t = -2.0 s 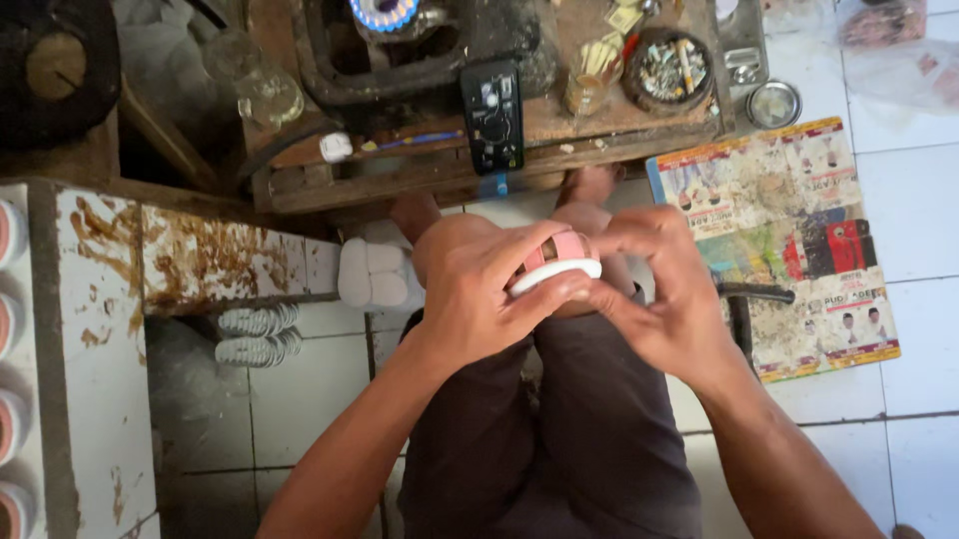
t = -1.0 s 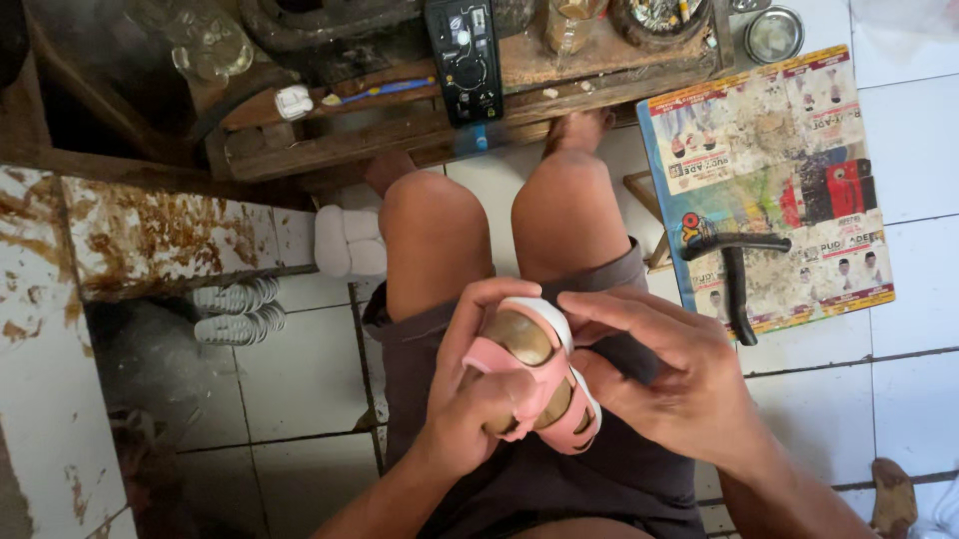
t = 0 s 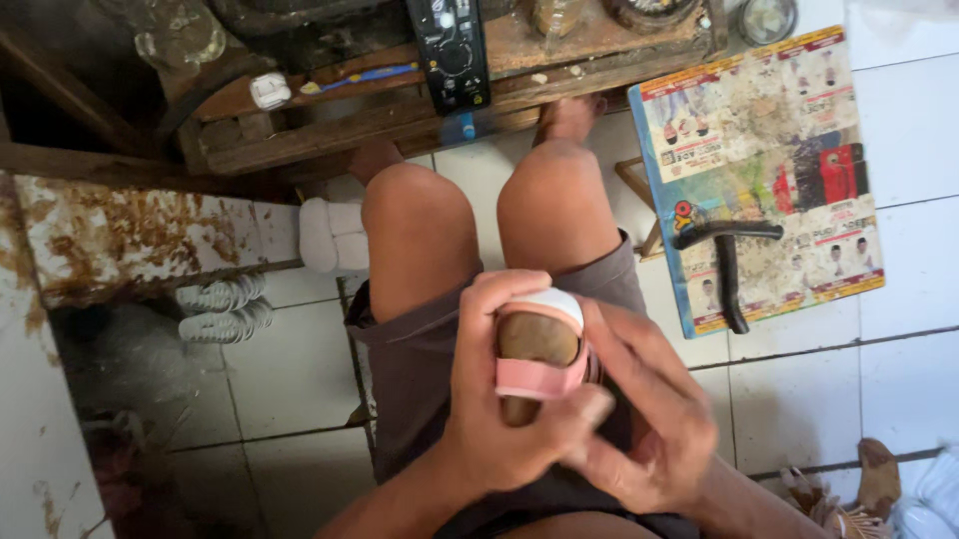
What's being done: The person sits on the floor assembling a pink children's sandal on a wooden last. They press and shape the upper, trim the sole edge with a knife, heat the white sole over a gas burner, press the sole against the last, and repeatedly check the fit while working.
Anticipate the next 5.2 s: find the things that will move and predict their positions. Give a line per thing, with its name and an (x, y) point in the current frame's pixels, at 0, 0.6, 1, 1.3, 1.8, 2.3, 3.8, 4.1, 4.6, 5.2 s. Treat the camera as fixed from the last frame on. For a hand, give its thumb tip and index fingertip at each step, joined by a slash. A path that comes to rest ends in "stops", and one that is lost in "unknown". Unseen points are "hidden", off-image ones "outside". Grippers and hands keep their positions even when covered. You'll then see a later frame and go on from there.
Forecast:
pink sandal with white sole on a last: (539, 353) (600, 360) (551, 327) (503, 323) (502, 323) (500, 319) (531, 402) (530, 347) (541, 359) (508, 354)
black T-shaped cobbler's hammer: (727, 252) (727, 252) (727, 252) (712, 237) (615, 228) (635, 285) (680, 304) (642, 233) (633, 214) (628, 238)
left hand: (604, 395)/(545, 277) (536, 342)/(548, 300) (570, 372)/(523, 232) (471, 293)/(494, 237) (487, 304)/(502, 242) (484, 307)/(504, 251) (550, 429)/(559, 356) (552, 380)/(538, 331) (562, 394)/(547, 339) (509, 322)/(514, 304)
right hand: (567, 433)/(596, 328) (661, 421)/(606, 281) (614, 314)/(618, 243) (685, 228)/(703, 178) (590, 276)/(556, 262) (597, 347)/(573, 319) (665, 331)/(605, 331) (627, 298)/(584, 301) (619, 314)/(578, 308) (611, 318)/(572, 302)

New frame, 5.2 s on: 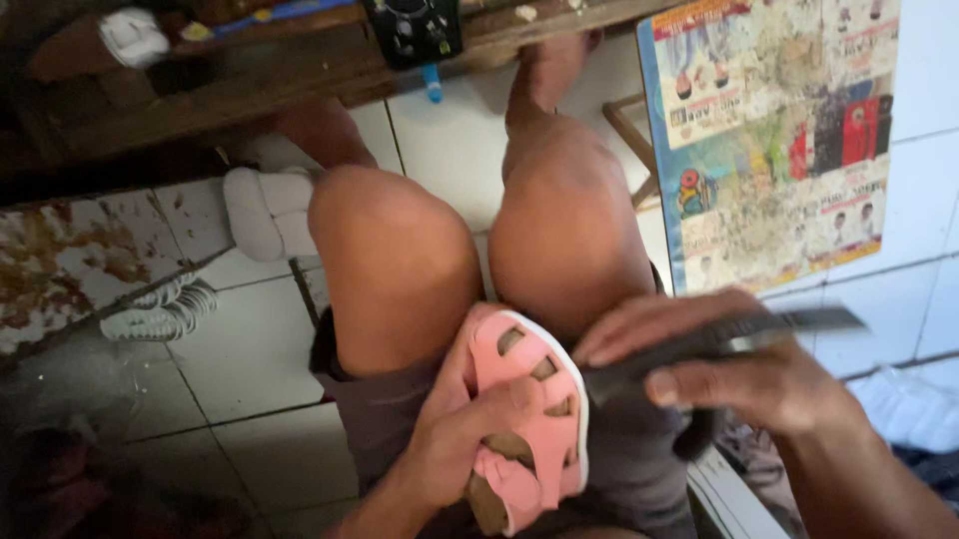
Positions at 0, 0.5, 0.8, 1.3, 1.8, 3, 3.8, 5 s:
pink sandal with white sole on a last: (527, 419) (529, 412) (532, 409) (533, 408) (531, 402) (514, 382) (517, 378) (534, 374)
black T-shaped cobbler's hammer: (719, 344) (709, 385) (702, 386) (725, 360) (737, 396) (722, 470) (725, 395) (764, 326)
left hand: (529, 387)/(526, 342) (533, 383)/(528, 334) (535, 375)/(530, 334) (536, 375)/(531, 331) (529, 358)/(528, 320) (503, 340)/(511, 306) (522, 348)/(511, 300) (577, 391)/(547, 336)
right hand: (657, 384)/(601, 350) (602, 398)/(602, 322) (607, 388)/(606, 323) (659, 377)/(618, 343) (660, 413)/(626, 379) (634, 450)/(616, 402) (651, 395)/(622, 350) (673, 368)/(620, 331)

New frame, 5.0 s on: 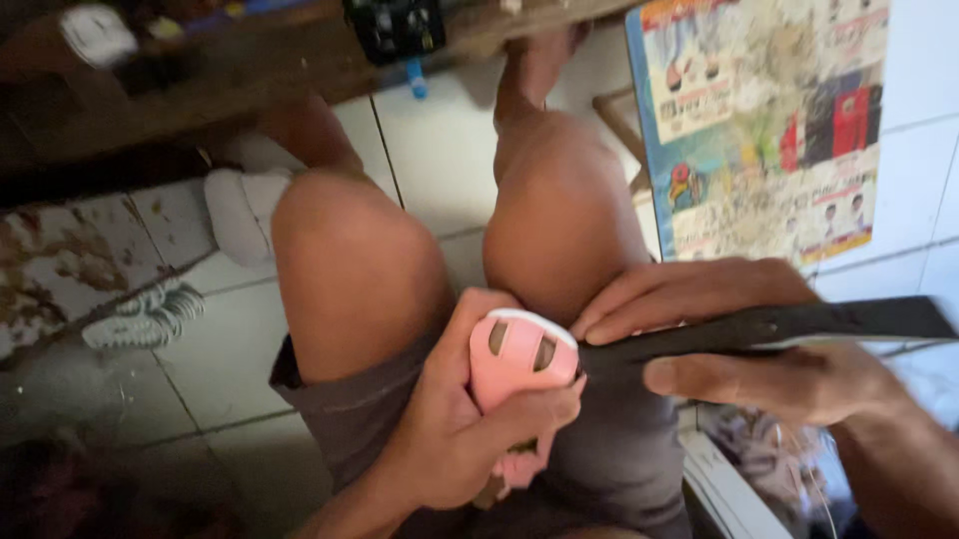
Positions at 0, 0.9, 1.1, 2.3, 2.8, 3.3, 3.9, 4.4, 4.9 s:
pink sandal with white sole on a last: (523, 382) (541, 444) (448, 456) (469, 306) (468, 323) (491, 335) (509, 378) (481, 343) (487, 350)
black T-shaped cobbler's hammer: (757, 329) (768, 303) (751, 349) (726, 414) (738, 417) (743, 396) (760, 403) (720, 419) (719, 438)
left hand: (567, 398)/(536, 342) (646, 492)/(596, 356) (448, 493)/(411, 294) (529, 310)/(418, 232) (559, 352)/(454, 256) (569, 368)/(435, 280) (473, 432)/(451, 253) (491, 353)/(466, 235) (486, 360)/(476, 238)
right hand: (665, 374)/(610, 336) (751, 325)/(658, 294) (749, 356)/(658, 319) (669, 402)/(624, 351) (648, 407)/(616, 353) (651, 395)/(615, 351) (703, 412)/(643, 368) (624, 398)/(601, 352) (627, 408)/(607, 359)

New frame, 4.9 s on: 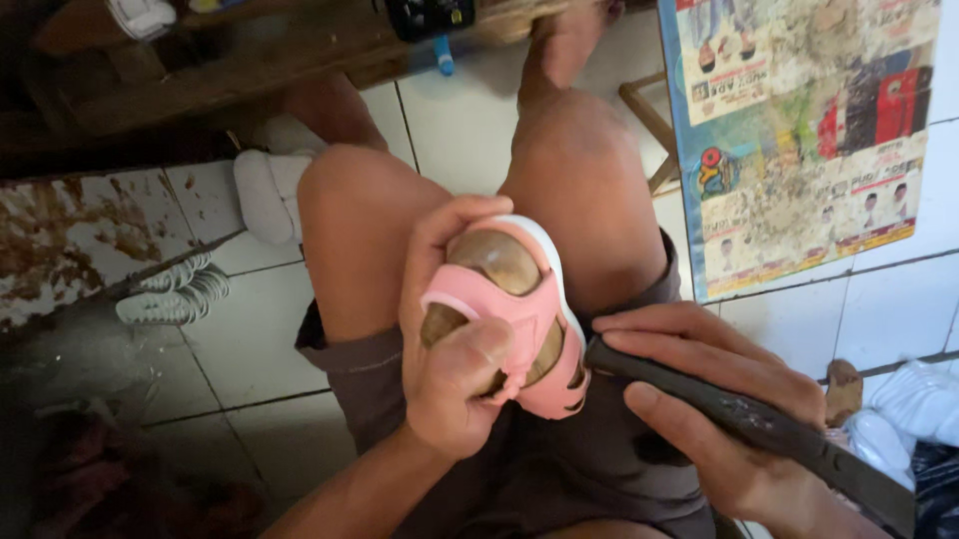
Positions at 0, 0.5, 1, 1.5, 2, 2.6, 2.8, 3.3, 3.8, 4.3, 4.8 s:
pink sandal with white sole on a last: (503, 317) (507, 322) (510, 323) (518, 335) (534, 331) (628, 349) (651, 355) (662, 442) (635, 477) (680, 356) (775, 246)
black T-shaped cobbler's hammer: (742, 416) (767, 370) (757, 335) (747, 325) (792, 277) (743, 190) (754, 205) stops
left hand: (503, 323)/(495, 207) (517, 348)/(517, 224) (531, 330)/(514, 226) (525, 368)/(518, 239) (572, 426)/(552, 243) (700, 480)/(630, 241) (730, 477)/(645, 227) outside/(716, 383) outside/(696, 413) (691, 285)/(709, 234) (789, 314)/(801, 203)
right hand: (645, 386)/(625, 337) (652, 374)/(612, 326) (646, 351)/(610, 301) (681, 342)/(622, 304) (705, 317)/(652, 286) (698, 212)/(740, 140) (649, 414)/(745, 302) outside/(677, 284) outside/(629, 345) (627, 417)/(691, 531) (779, 256)/(785, 127)

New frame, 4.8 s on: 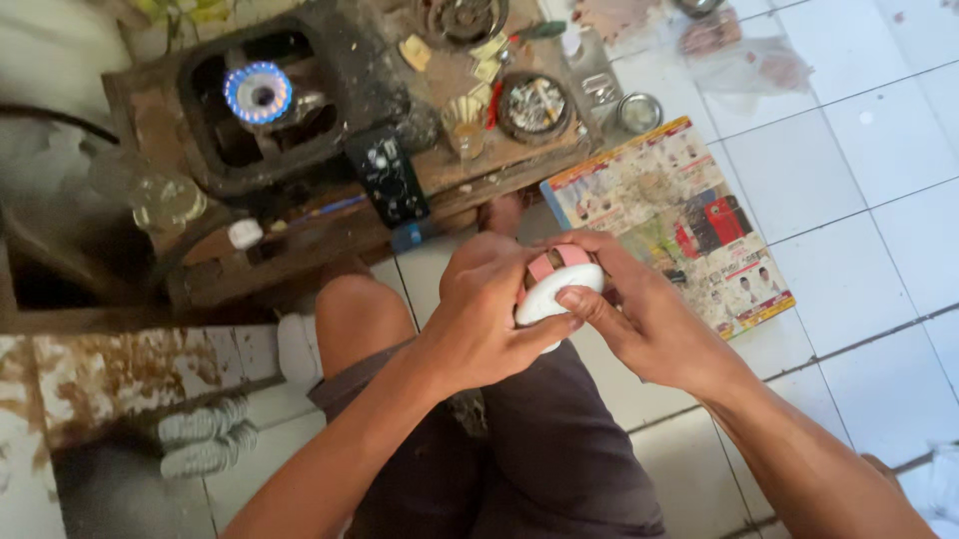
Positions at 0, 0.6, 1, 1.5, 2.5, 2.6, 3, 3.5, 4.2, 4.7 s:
pink sandal with white sole on a last: (559, 289) (562, 306) (548, 360) (567, 389) (730, 277) (726, 276) (646, 180) (462, 278) (461, 295) (404, 294)
left hand: (574, 320)/(556, 266) (582, 341)/(564, 275) (583, 389)/(530, 288) (575, 387)/(527, 333) (516, 346)/(517, 323) (515, 345)/(515, 322) (494, 318)/(498, 296) (476, 275)/(479, 239) (396, 300)/(366, 202) (465, 353)/(414, 239)
right hand: (561, 293)/(550, 239) (600, 313)/(566, 246) (560, 404)/(606, 363) (573, 428)/(619, 385) (733, 292)/(770, 281) (712, 283)/(741, 282) (658, 226)/(621, 204) (524, 292)/(505, 298) (499, 336)/(495, 271) (453, 350)/(451, 282)

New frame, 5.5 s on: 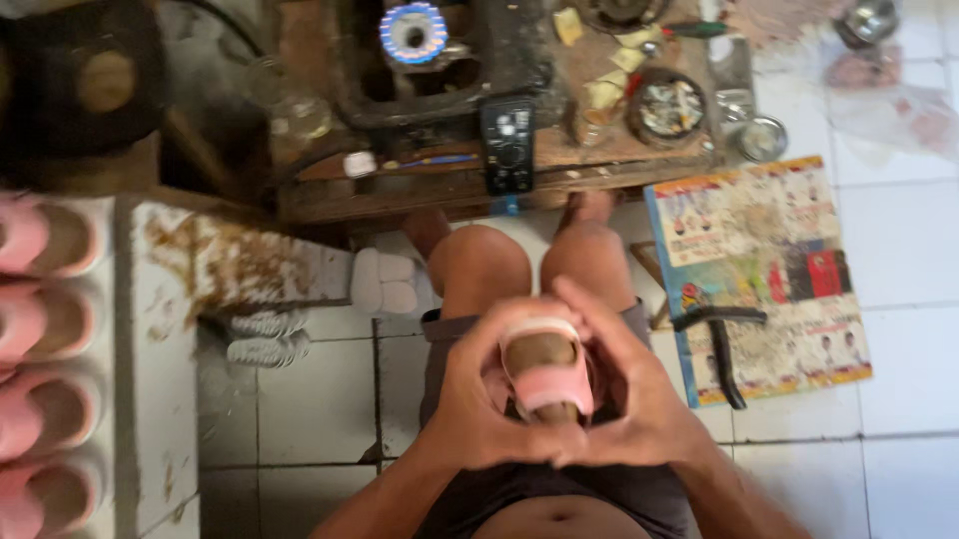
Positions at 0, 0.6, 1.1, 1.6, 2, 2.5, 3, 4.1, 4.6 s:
pink sandal with white sole on a last: (545, 374) outside outside outside outside hidden hidden hidden hidden
pink sandal without sole on a last: hidden outside outside (405, 473) (542, 303) (631, 182) (640, 166) (585, 165) (557, 177)
white sandal sole: hidden hidden hidden hidden hidden hidden (369, 277) outside outside
left hand: (567, 443)/(554, 318) outside/(225, 493) outside outside outside (385, 282)/(357, 288) (357, 262)/(342, 266) (407, 12)/outside (370, 13)/outside
right hand: (565, 455)/(569, 290) (320, 441)/(274, 410) outside (418, 361)/(363, 431) (572, 240)/(502, 272) (690, 138)/(618, 142) (696, 140)/(627, 135) (634, 127)/(579, 123) (600, 140)/(548, 139)

